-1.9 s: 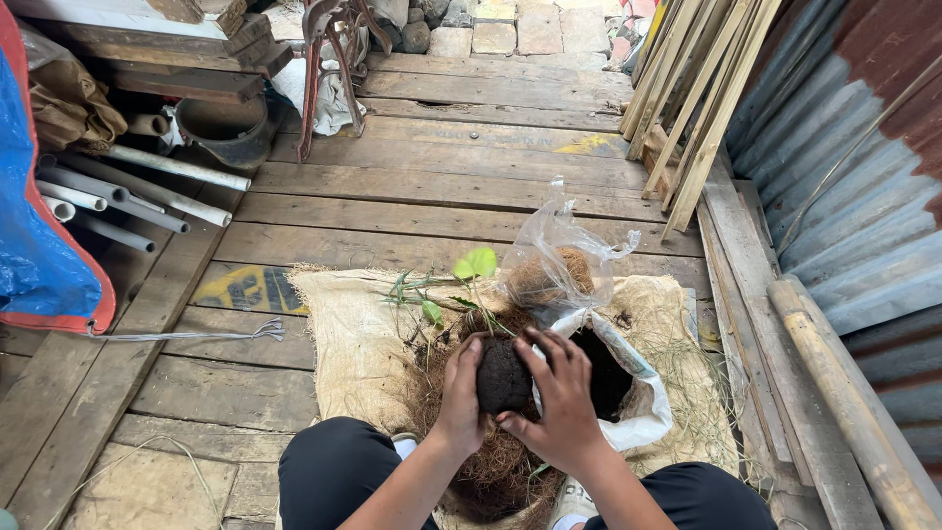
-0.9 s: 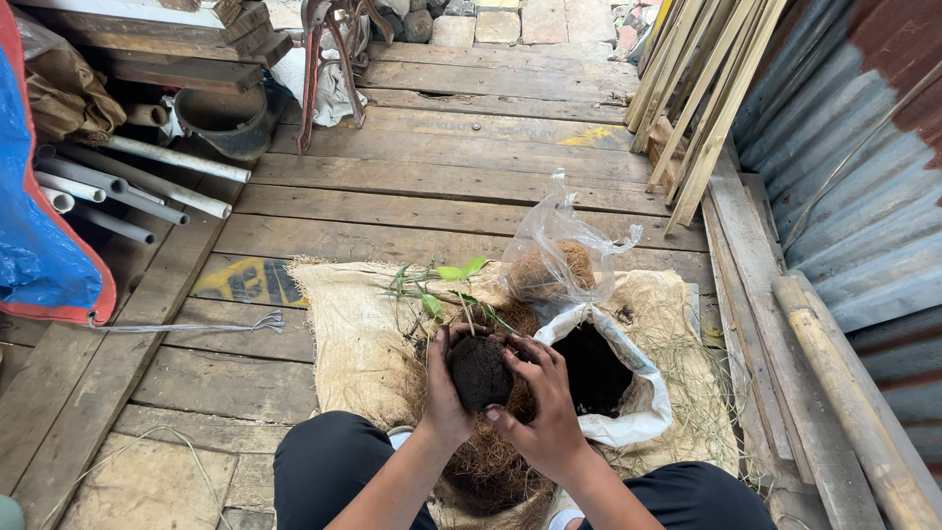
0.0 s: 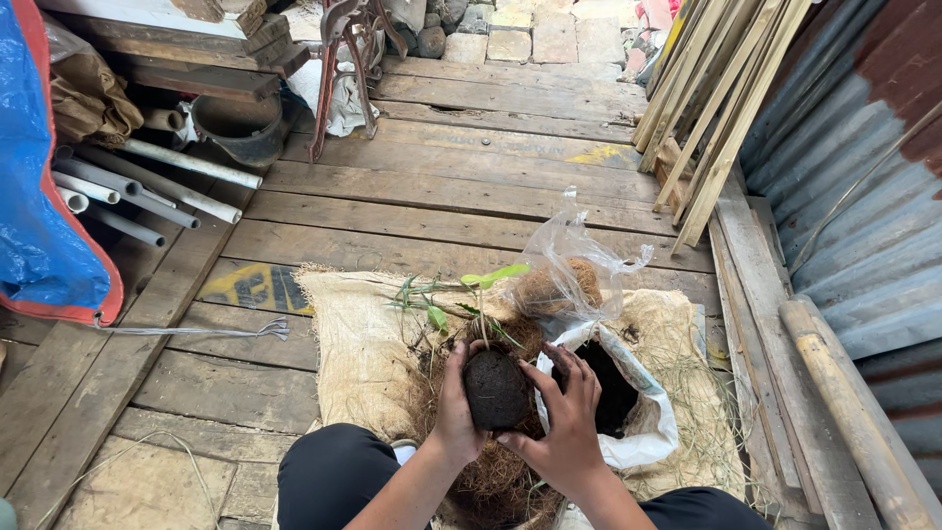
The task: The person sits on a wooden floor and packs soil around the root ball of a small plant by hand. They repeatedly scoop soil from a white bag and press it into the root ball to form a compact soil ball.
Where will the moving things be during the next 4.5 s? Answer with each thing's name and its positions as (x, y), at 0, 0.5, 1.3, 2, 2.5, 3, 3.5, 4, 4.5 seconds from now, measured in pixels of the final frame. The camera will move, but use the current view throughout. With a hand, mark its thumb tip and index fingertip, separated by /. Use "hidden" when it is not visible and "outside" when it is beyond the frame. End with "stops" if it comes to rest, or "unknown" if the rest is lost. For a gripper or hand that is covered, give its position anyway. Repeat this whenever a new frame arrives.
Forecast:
soil ball with green seedling: (496, 390) (511, 398) (510, 403) (514, 406) (519, 412) (526, 412) (529, 405) (527, 403) (509, 397)
left hand: (457, 344)/(494, 350) (484, 357)/(511, 351) (480, 360)/(511, 361) (476, 355)/(517, 356) (475, 359)/(521, 362) (494, 375)/(523, 365) (510, 381)/(532, 358) (490, 363)/(521, 346) (482, 348)/(503, 358)
right hand: (493, 435)/(529, 367) (496, 445)/(536, 365) (493, 448)/(531, 369) (504, 438)/(537, 373) (538, 413)/(549, 376) (521, 435)/(553, 374) (509, 446)/(547, 373) (510, 445)/(540, 371) (495, 437)/(534, 364)

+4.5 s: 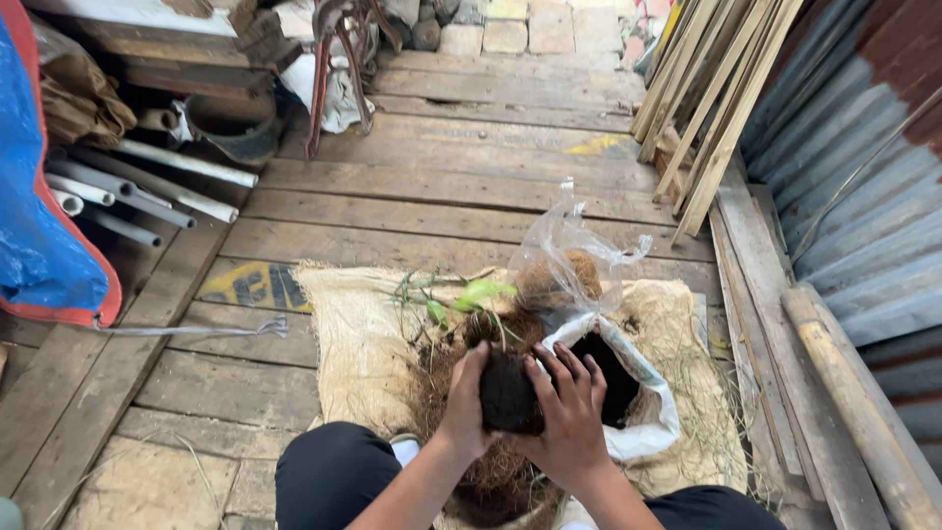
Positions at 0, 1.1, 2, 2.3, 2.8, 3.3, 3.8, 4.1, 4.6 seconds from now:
soil ball with green seedling: (508, 393) (530, 372) (557, 390) (557, 384) (566, 382) (564, 390) (567, 390) (568, 394) (535, 406)
left hand: (481, 344)/(502, 352) (483, 374)/(517, 332) (571, 440)/(537, 352) (568, 432)/(547, 357) (556, 430)/(554, 383) (562, 436)/(544, 381) (555, 436)/(560, 392) (553, 430)/(556, 401) (483, 363)/(536, 364)
right hand: (494, 434)/(533, 360) (564, 376)/(544, 341) (607, 362)/(566, 350) (584, 386)/(562, 354) (599, 370)/(574, 350) (580, 399)/(580, 350) (560, 408)/(567, 353) (571, 414)/(571, 356) (524, 433)/(545, 370)

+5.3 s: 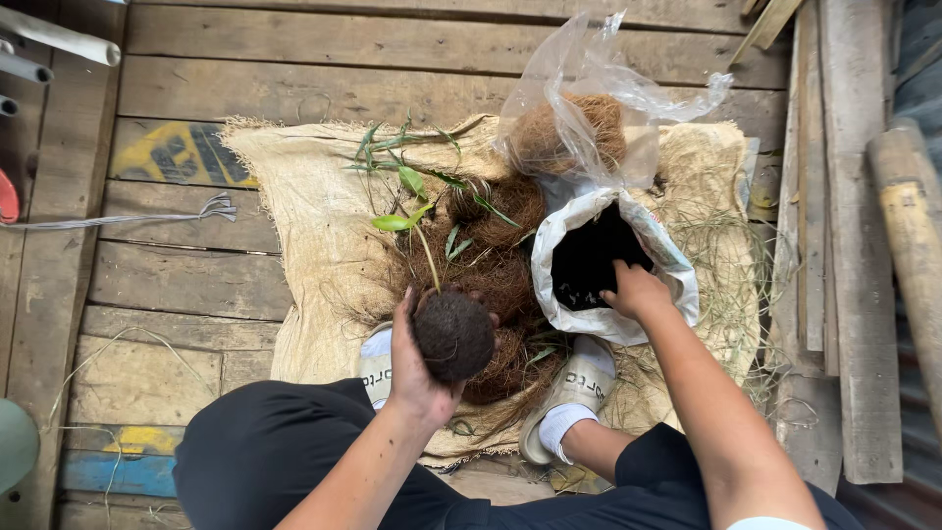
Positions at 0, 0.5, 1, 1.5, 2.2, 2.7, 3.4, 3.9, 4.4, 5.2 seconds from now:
soil ball with green seedling: (453, 336) (456, 335) (458, 327) (453, 329) (438, 333) (447, 312) (438, 311) (449, 325) (441, 342) (448, 333)
left hand: (404, 294)/(459, 293) (412, 295)/(458, 292) (418, 287)/(459, 287) (412, 289)/(455, 286) (392, 292)/(438, 287) (405, 275)/(448, 267) (396, 272)/(439, 268) (401, 282)/(456, 280) (392, 299)/(461, 300) (399, 292)/(462, 291)
right hand: (602, 297)/(617, 263) (599, 298)/(617, 262) (603, 274)/(617, 260) (591, 262)/(591, 252) (578, 275)/(580, 261) (546, 268)/(556, 244) (589, 250)/(597, 231) (624, 238)/(613, 228) (621, 244)/(622, 233) (634, 240)/(609, 243)

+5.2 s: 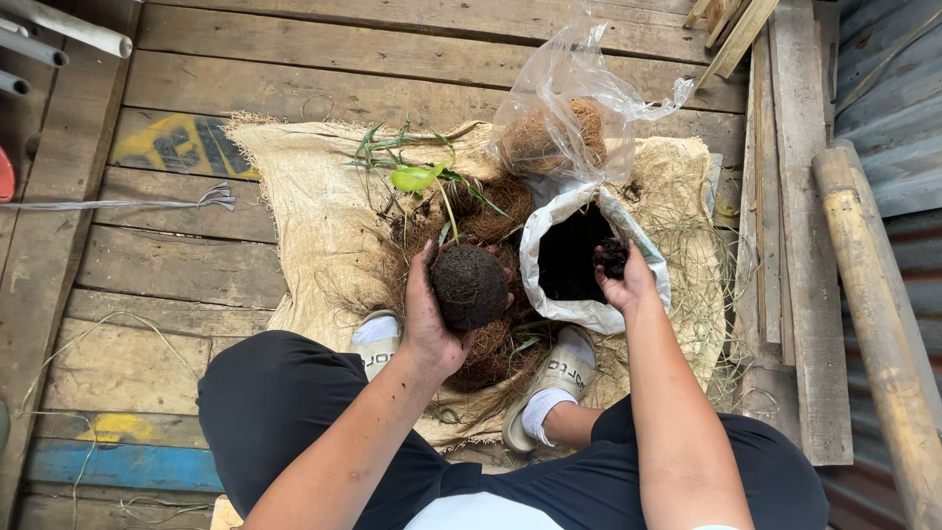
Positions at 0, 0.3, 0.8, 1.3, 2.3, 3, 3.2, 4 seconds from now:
small clump of dark soil: (609, 258) (603, 260) (601, 257) (596, 255) stops
right hand: (629, 231)/(606, 233) (601, 237)/(604, 236) (612, 235)/(610, 239) (611, 238)/(606, 235) (601, 236)/(601, 233) (601, 237)/(599, 236) (613, 233)/(585, 238) (599, 236)/(602, 233)

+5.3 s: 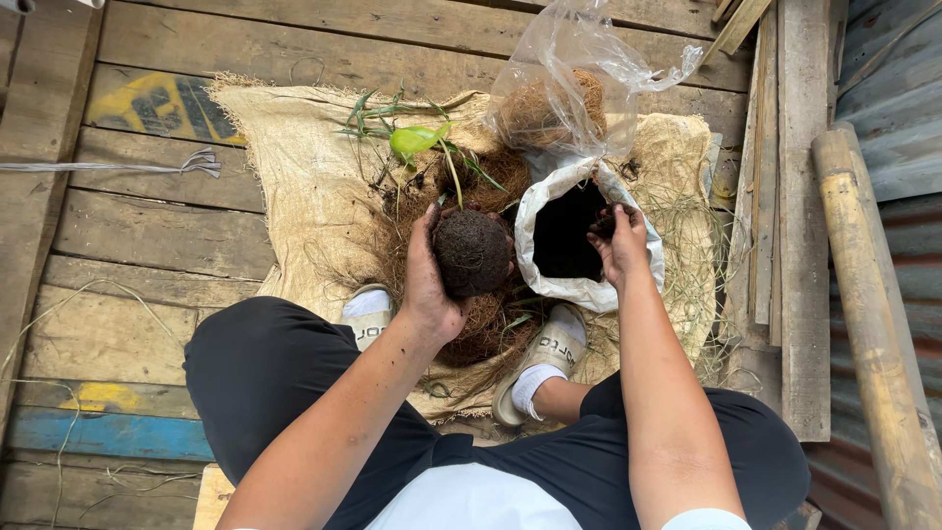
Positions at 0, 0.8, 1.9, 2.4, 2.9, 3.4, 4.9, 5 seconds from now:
soil ball with green seedling: (471, 253) (422, 253) (419, 253) (425, 258) (469, 276) (466, 286) (473, 266) (485, 269)
small clump of dark soil: (605, 225) (612, 237) (617, 235) (638, 204) (527, 254) hidden hidden hidden
left hand: (427, 207)/(484, 213) (369, 214)/(421, 208) (364, 216)/(415, 209) (372, 221)/(424, 214) (433, 232)/(474, 241) (442, 236)/(477, 249) (454, 298)/(433, 190) (483, 312)/(460, 201)
right hand: (620, 209)/(619, 208) (626, 220)/(626, 224) (632, 215)/(625, 218) (642, 198)/(652, 186) (516, 260)/(533, 224) (474, 308)/(466, 278) (499, 300)/(498, 227) (505, 306)/(512, 228)

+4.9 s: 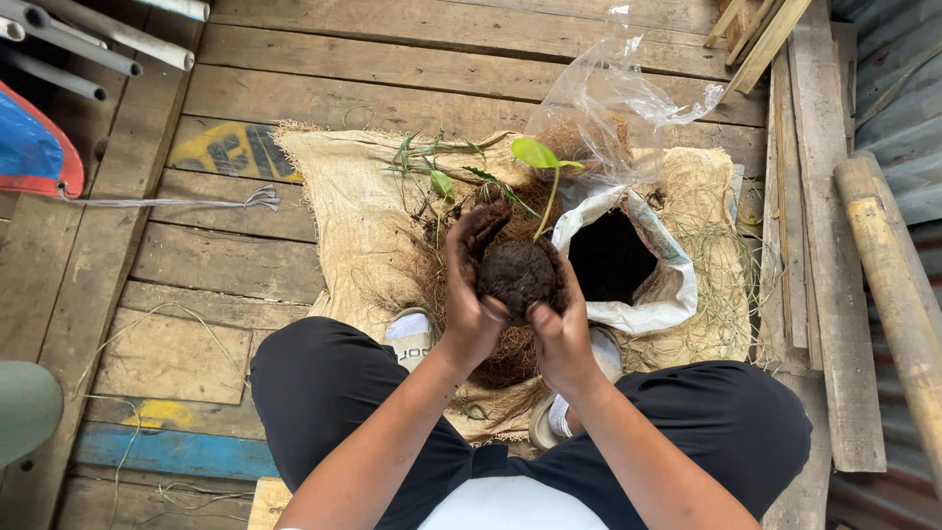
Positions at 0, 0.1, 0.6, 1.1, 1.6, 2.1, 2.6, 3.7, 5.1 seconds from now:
soil ball with green seedling: (517, 278) (527, 280) (535, 282) (542, 280) (545, 278) (536, 272) (542, 276) (545, 280) (535, 285)
left hand: (503, 303)/(480, 210) (528, 317)/(504, 220) (542, 326)/(511, 232) (514, 293)/(517, 223) (515, 291)/(521, 222) (531, 301)/(519, 233) (567, 321)/(522, 234) (560, 327)/(526, 229) (557, 318)/(520, 239)
right hand: (541, 309)/(536, 246) (548, 314)/(550, 245) (573, 291)/(554, 247) (586, 299)/(563, 244) (561, 291)/(563, 242) (564, 303)/(572, 237) (571, 280)/(562, 237) (618, 276)/(572, 215) (583, 284)/(542, 243)

